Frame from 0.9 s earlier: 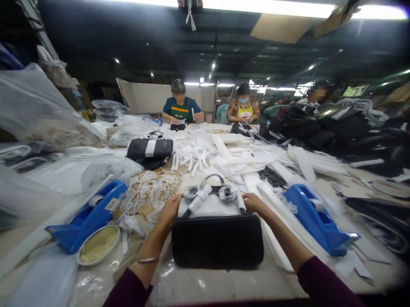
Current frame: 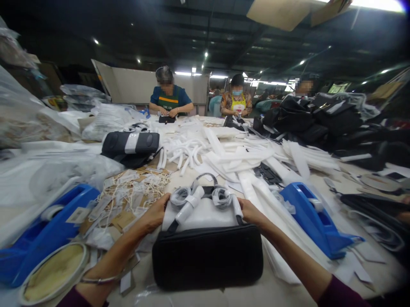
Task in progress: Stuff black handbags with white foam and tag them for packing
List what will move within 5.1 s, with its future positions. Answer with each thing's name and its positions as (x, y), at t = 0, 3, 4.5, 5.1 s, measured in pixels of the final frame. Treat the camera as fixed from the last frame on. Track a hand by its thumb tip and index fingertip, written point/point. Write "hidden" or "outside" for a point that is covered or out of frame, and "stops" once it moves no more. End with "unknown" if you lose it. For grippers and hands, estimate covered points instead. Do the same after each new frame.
black flap handbag with gold clasp: (381, 222) (381, 222) (381, 222) (255, 167)
left hand: (181, 215)/(182, 200) (165, 220)/(173, 222) (169, 235)/(178, 223) (167, 234)/(178, 221)

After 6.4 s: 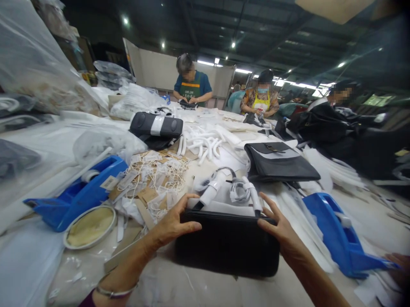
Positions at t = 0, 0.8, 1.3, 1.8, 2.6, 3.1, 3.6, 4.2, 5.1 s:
black handbag with wrapped coiled straps: (227, 229) (222, 232) (215, 238) (219, 234) (228, 229) (227, 229) (232, 234) (229, 229) (229, 226)
left hand: (201, 225)/(200, 200) (204, 223)/(203, 209) (182, 229)/(182, 226) (183, 214)/(191, 202) (201, 230)/(185, 204) (200, 226)/(189, 204) (200, 231)/(192, 202) (204, 215)/(199, 215) (204, 209)/(199, 196)
right hand: (258, 219)/(262, 195) (231, 216)/(234, 197) (212, 230)/(217, 217) (209, 227)/(215, 219) (275, 231)/(274, 217) (276, 222)/(264, 216) (272, 231)/(259, 219) (252, 215)/(252, 222) (219, 222)/(216, 211)

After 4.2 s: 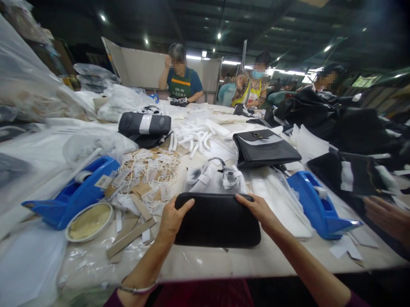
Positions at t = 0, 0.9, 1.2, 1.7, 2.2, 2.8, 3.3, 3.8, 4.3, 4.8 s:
left hand: (193, 199)/(189, 201) (194, 196)/(188, 185) (204, 185)/(202, 175) (200, 182)/(198, 168) (194, 172)/(188, 163) (193, 173)/(187, 166) (192, 175)/(187, 165) (193, 177)/(187, 164) (208, 189)/(219, 178) (220, 200)/(216, 190)
right hand: (237, 195)/(238, 203) (208, 205)/(205, 196) (210, 206)/(207, 195) (207, 204)/(206, 194) (207, 203)/(207, 196) (203, 191)/(208, 184) (200, 178)/(203, 173) (200, 180)/(201, 171) (216, 202)/(214, 194) (233, 197)/(227, 192)

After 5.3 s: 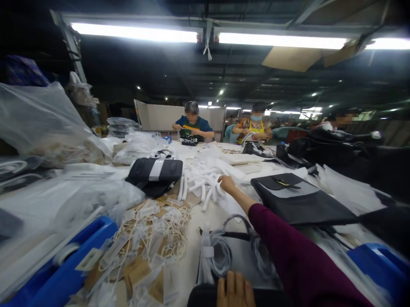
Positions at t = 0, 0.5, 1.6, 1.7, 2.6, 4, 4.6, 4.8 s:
black handbag with wrapped coiled straps: (244, 301) (239, 283) outside outside outside outside outside outside
long white foam stick: hidden (219, 169) (358, 305) (353, 303) (359, 292) outside hidden hidden
right hand: (217, 183)/(219, 180) (223, 172)/(222, 174) outside outside outside/(398, 306) outside outside outside

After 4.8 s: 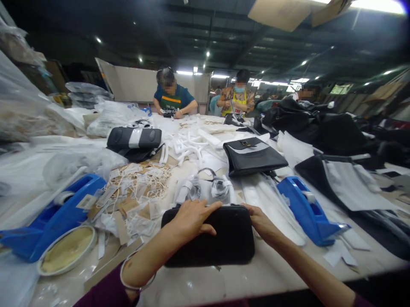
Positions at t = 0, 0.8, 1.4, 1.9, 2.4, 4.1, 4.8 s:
black handbag with wrapped coiled straps: (208, 222) (207, 222) (207, 227) (206, 223) (205, 228) (210, 231) (204, 227)
left hand: (215, 235)/(220, 205) (209, 209)/(207, 211) (198, 207)/(209, 205) (207, 184)/(209, 186) (207, 183)/(208, 184) (210, 187)/(211, 188) (209, 183)/(211, 187)
right hand: (237, 218)/(236, 218) (222, 217)/(209, 203) (214, 222)/(207, 203) (209, 220)/(199, 215) (266, 271)/(273, 279) (256, 194)/(246, 190) (265, 198)/(262, 202)

